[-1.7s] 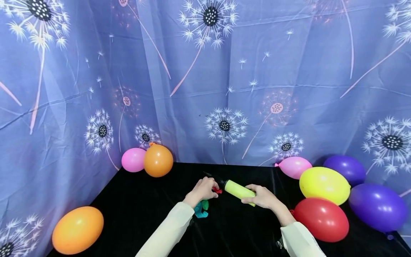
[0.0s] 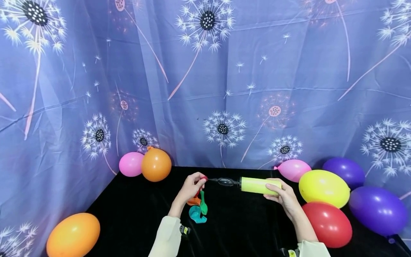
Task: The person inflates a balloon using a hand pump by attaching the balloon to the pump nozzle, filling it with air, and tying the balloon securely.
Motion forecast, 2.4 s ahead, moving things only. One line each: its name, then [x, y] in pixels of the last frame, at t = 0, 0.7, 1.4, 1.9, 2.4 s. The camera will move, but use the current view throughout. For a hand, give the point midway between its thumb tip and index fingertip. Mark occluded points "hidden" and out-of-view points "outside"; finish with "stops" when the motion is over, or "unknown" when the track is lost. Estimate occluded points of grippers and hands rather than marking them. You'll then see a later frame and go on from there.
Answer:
yellow-green hand pump: [255, 186] [252, 185] [248, 184] [248, 185] [244, 182]
red balloon: [204, 179] [202, 189] [200, 189] [201, 187] [198, 168]
left hand: [208, 180] [210, 181] [209, 178] [211, 178] [193, 165]
right hand: [269, 183] [266, 183] [263, 182] [262, 183] [257, 183]

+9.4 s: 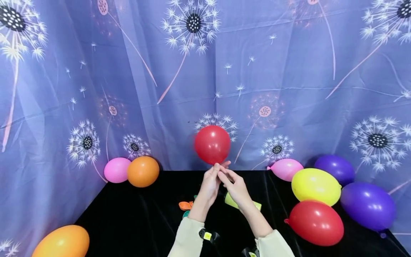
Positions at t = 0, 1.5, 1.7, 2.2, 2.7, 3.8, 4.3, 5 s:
red balloon: [213, 145] [216, 151] [239, 157] [246, 181] [245, 172] [246, 172] [249, 166] [243, 173]
left hand: [223, 165] [219, 172] [225, 179] [229, 175] [221, 171] [226, 176] stops
right hand: [222, 171] [236, 165] [228, 168] [229, 160] [224, 166] [232, 172] stops

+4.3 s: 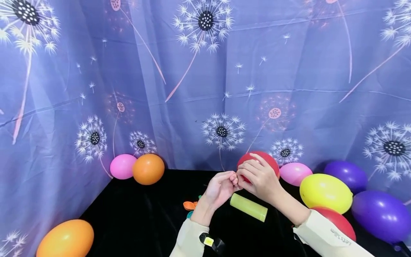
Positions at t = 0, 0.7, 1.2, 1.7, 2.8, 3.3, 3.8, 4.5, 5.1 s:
red balloon: [258, 168] [252, 175] [256, 168] [252, 181] [258, 169] [241, 176] [242, 158] [236, 180] [228, 195]
left hand: [235, 177] [236, 176] [235, 178] [236, 179] [238, 178] [241, 175] [234, 174] [243, 171] [238, 176]
right hand: [242, 173] [240, 173] [240, 174] [240, 178] [242, 173] [246, 169] [262, 167] [245, 169] [240, 169]

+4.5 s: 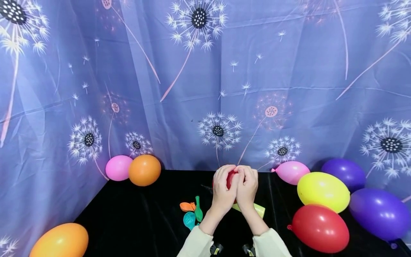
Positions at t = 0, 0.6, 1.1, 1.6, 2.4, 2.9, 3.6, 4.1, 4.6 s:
yellow-green hand pump: [256, 209] [256, 209] [256, 209] [256, 209] [256, 209] [256, 209] [256, 209] [256, 209] [240, 218]
red balloon: [232, 180] [222, 196] [212, 194] [220, 197] [218, 197] [195, 182] [214, 186] [195, 183] [182, 183]
left hand: [239, 171] [234, 176] [228, 177] [233, 177] [229, 174] [214, 170] [226, 172] [212, 171] [203, 179]
right hand: [241, 169] [236, 169] [269, 157] [241, 167] [228, 169] [239, 180] [238, 186] [245, 197] [246, 206]

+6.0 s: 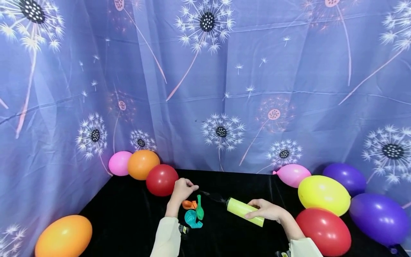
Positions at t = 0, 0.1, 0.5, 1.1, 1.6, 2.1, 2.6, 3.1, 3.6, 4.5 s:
yellow-green hand pump: [241, 209] [241, 209] [242, 206] [247, 194] [254, 192] stops
green deflated balloon: [200, 211] [200, 211] [199, 210] [201, 201] [198, 190] [197, 189] [199, 193] [205, 192] stops
left hand: [199, 188] [198, 195] [201, 201] [203, 190] [207, 183] [207, 182] [210, 184] [212, 183] stops
right hand: [248, 213] [247, 212] [249, 209] [254, 195] [262, 193] stops

